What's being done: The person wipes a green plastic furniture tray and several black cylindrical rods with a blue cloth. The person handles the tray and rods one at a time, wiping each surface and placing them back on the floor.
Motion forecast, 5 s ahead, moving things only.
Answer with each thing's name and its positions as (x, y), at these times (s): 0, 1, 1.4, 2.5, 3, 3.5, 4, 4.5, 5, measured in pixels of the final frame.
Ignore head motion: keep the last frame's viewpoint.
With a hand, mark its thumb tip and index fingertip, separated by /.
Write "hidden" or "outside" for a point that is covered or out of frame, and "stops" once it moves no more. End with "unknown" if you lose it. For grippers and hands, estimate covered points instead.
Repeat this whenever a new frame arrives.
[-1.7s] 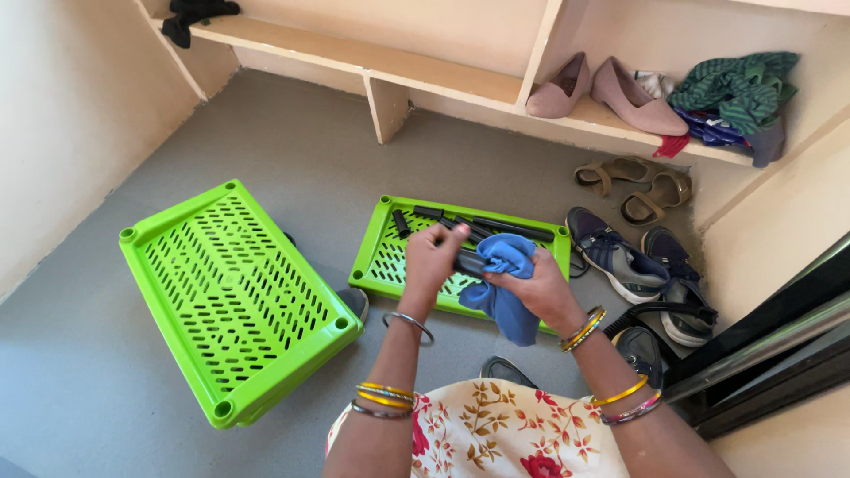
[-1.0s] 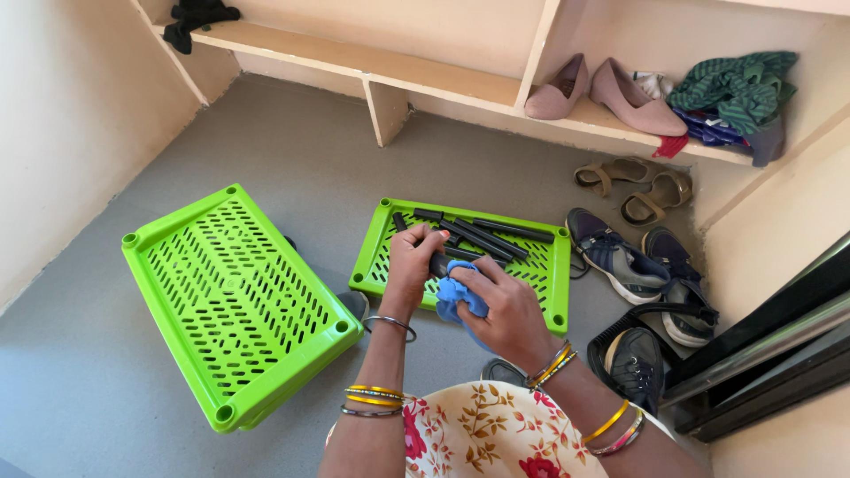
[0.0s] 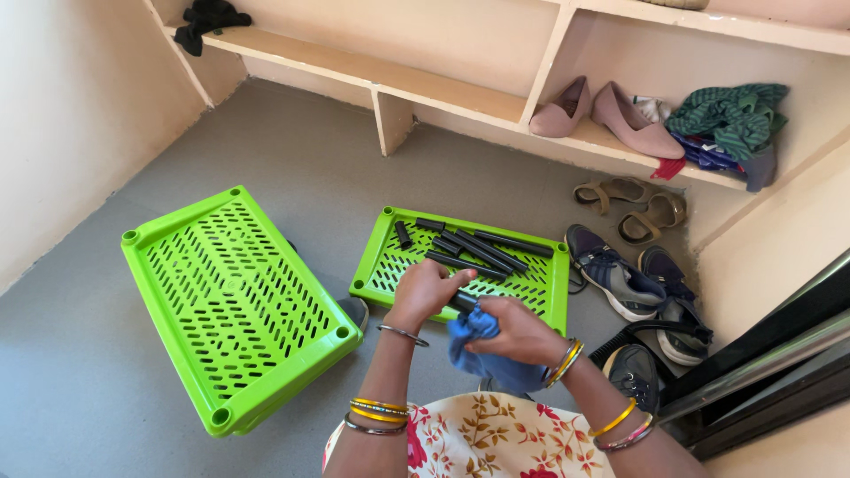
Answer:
blue cloth: (478, 343) (467, 311) (442, 298) (437, 311) (445, 305) (502, 292) (503, 311) (539, 286) (513, 301)
short black rod: (462, 300) (434, 259) (425, 259) (422, 269) (423, 273) (447, 270) (482, 276) (466, 271) (490, 276)
left hand: (470, 276)/(443, 297) (420, 235)/(444, 243) (403, 242)/(429, 248) (402, 248)/(422, 256) (405, 250)/(423, 259) (458, 254)/(449, 246) (476, 284)/(493, 266) (480, 290)/(468, 264) (485, 291)/(492, 270)
right hand: (471, 351)/(478, 325) (458, 303)/(457, 281) (455, 320)/(440, 279) (444, 331)/(426, 292) (457, 326)/(435, 290) (498, 276)/(503, 248) (486, 309)/(491, 299) (534, 262)/(531, 244) (505, 280)/(502, 261)

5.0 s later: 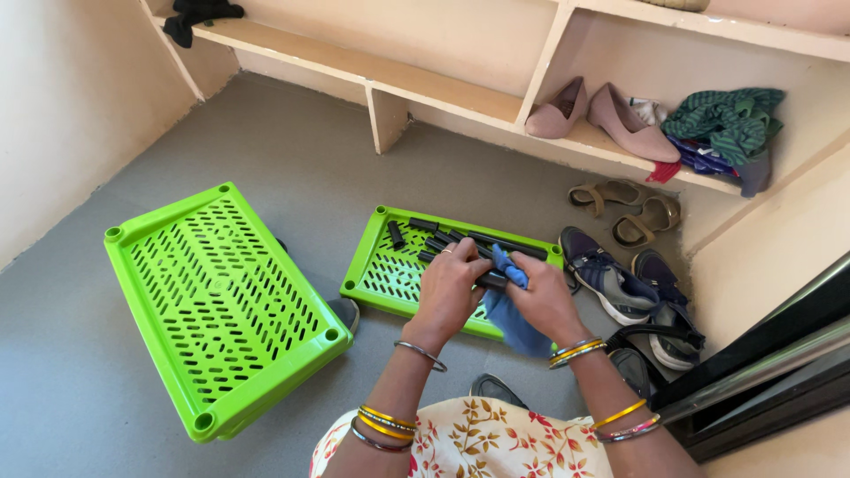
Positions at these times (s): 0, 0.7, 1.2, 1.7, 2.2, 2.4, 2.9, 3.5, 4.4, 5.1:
blue cloth: (511, 303) (511, 282) (492, 326) (495, 351) (506, 304) (519, 288) (470, 311) (459, 285) (460, 304) (453, 312)
short black rod: (489, 278) (470, 266) (477, 274) (475, 287) (468, 268) (435, 257) stops
left hand: (483, 292)/(491, 271) (474, 287)/(481, 258) (468, 285)/(485, 265) (463, 292)/(485, 279) (475, 278)/(474, 254) (433, 238)/(442, 228) (421, 236)/(426, 237) (424, 236)/(427, 238) (417, 237)/(421, 237) (414, 237)/(422, 242)
right hand: (504, 282)/(501, 262) (512, 276)/(516, 247) (483, 311)/(485, 295) (479, 344)/(474, 304) (505, 297)/(499, 276) (515, 280)/(516, 256) (473, 326)/(455, 278) (469, 315)/(447, 267) (467, 317)/(450, 267) (458, 324)/(445, 284)

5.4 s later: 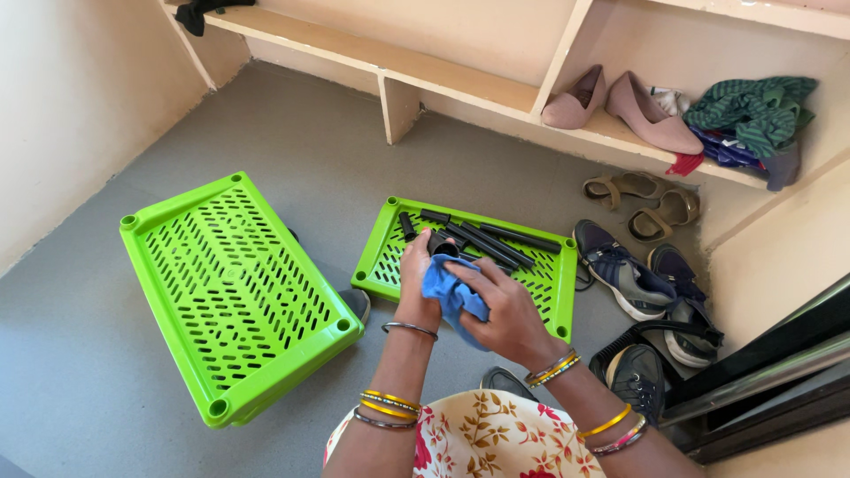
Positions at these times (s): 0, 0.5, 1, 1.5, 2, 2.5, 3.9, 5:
blue cloth: (452, 291) (454, 297) (457, 283) (524, 291) (507, 289) (496, 256) (527, 246) (495, 270)
short black rod: (442, 246) (434, 252) (433, 252) (446, 256) (453, 248) (452, 251) (480, 273) (449, 258)
left hand: (424, 231)/(433, 236) (419, 230)/(426, 234) (418, 234)/(419, 236) (462, 240)/(448, 232) (478, 259)/(462, 244) (489, 262)/(475, 248) (502, 279)/(481, 278) (443, 238)/(444, 243)
right hand: (464, 312)/(451, 264) (466, 316)/(453, 271) (469, 312)/(452, 264) (535, 246)/(527, 247) (512, 286)/(500, 262) (517, 255)/(520, 225) (516, 265)/(541, 220) (489, 279)/(497, 235)

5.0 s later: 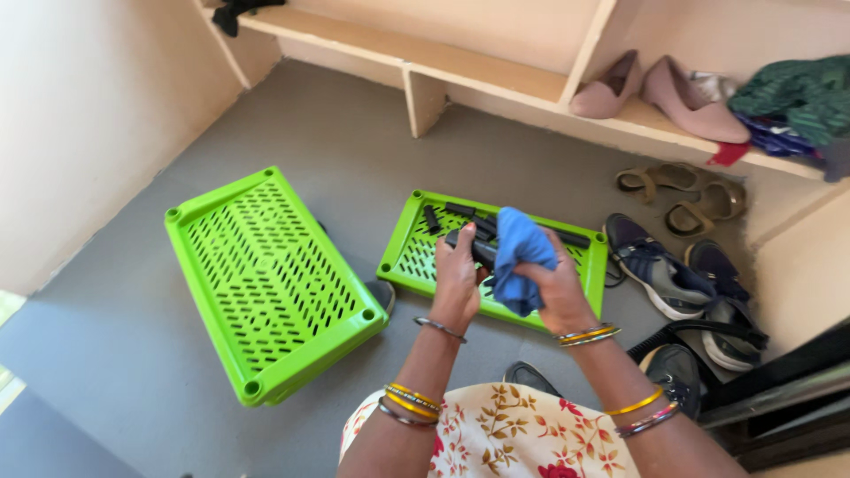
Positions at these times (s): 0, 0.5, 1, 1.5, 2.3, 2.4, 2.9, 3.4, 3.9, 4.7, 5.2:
blue cloth: (521, 258) (467, 262) (299, 320) (293, 336) (285, 336) (305, 333) (585, 232) (544, 237) (545, 233) (543, 223) (551, 235)
short black rod: (474, 247) (437, 233) (268, 319) (258, 359) (252, 370) stops
long black rod: hidden hidden (501, 258) (501, 258) (501, 258) (501, 258) (501, 258) (501, 258) (501, 258) (500, 220) (515, 271)
left hand: (468, 226)/(468, 232) (451, 238)/(446, 241) (286, 328)/(275, 312) (258, 372)/(254, 350) (224, 353)/(213, 340) (244, 343)/(235, 330) (469, 247)/(460, 233) (450, 266)/(447, 239) (486, 246)/(488, 237) (512, 256)/(503, 235) (522, 293)/(521, 271)
right hand: (515, 267)/(522, 222) (460, 268)/(458, 233) (292, 323)/(294, 300) (287, 340)/(292, 315) (282, 339)/(285, 317) (303, 334)/(300, 313) (591, 220)/(587, 204) (547, 236)/(553, 214) (547, 230)/(554, 211) (560, 210)/(555, 184) (540, 219)/(547, 206)

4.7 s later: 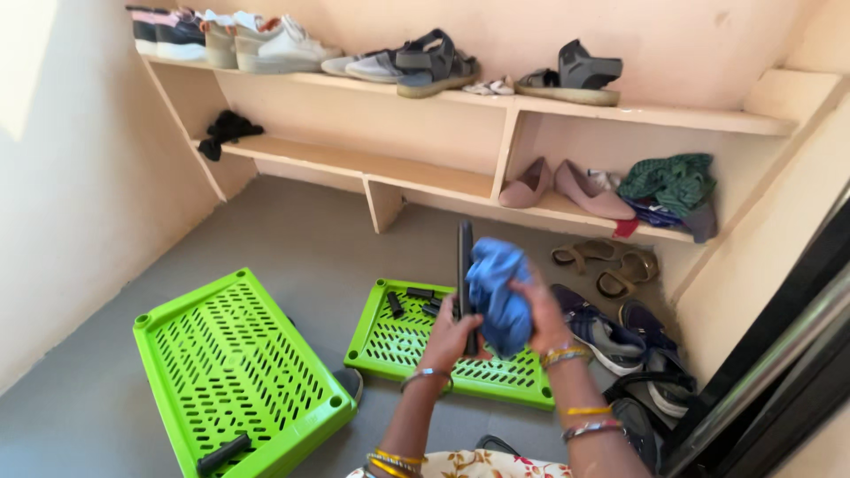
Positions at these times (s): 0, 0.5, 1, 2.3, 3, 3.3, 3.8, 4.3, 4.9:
blue cloth: (499, 292) (504, 305) (539, 291) (477, 322) (520, 301) (504, 324) (521, 313) (503, 305) (455, 330)
long black rod: (466, 287) (482, 335) (488, 297) (422, 304) (431, 315) (431, 315) (452, 310) (473, 319) (434, 305)
left hand: (475, 322)/(467, 302) (485, 358)/(485, 336) (486, 324)/(476, 304) (451, 303)/(442, 290) (435, 319)/(439, 304) (430, 321)/(438, 304) (479, 318)/(463, 302) (476, 301)/(483, 319) (417, 280)/(441, 291)
right hand: (512, 281)/(509, 257) (492, 291)/(500, 278) (575, 254)/(547, 264) (493, 296)/(480, 291) (520, 297)/(517, 276) (491, 333)/(489, 300) (520, 281)/(528, 280) (500, 289)/(501, 268) (444, 351)/(446, 310)

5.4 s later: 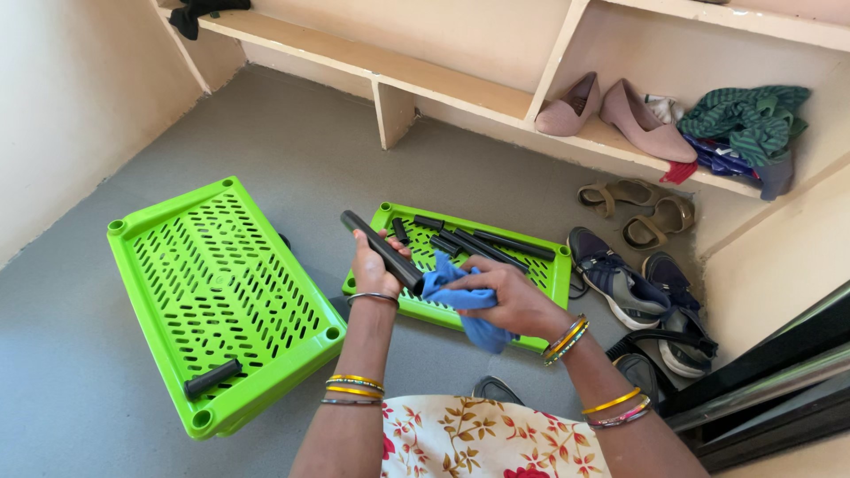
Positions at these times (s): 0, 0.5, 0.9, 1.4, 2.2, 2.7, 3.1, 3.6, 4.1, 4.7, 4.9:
blue cloth: (464, 297) (442, 298) (444, 330) (452, 334) (463, 326) (471, 325) (463, 310) (529, 288) (511, 261) (516, 269) (511, 272)
long black rod: (382, 252) (376, 248) (382, 232) (382, 218) (391, 229) (390, 226) (385, 232) (416, 201) (432, 245) stops
left hand: (353, 231)/(382, 234) (350, 227)/(374, 235) (382, 210)/(385, 218) (401, 212)/(407, 231) (393, 211)/(402, 218) (397, 216)/(412, 217) (397, 215)/(402, 227) (437, 221)/(422, 211) (430, 256)/(440, 235) stops
right hand: (462, 316)/(441, 293) (440, 320)/(427, 287) (429, 323)/(425, 305) (440, 311)/(436, 305) (451, 310)/(445, 299) (458, 315)/(449, 299) (456, 316)/(458, 299) (526, 284)/(514, 262) (502, 270)/(508, 247) (516, 259)/(509, 234) (507, 264)/(497, 236)

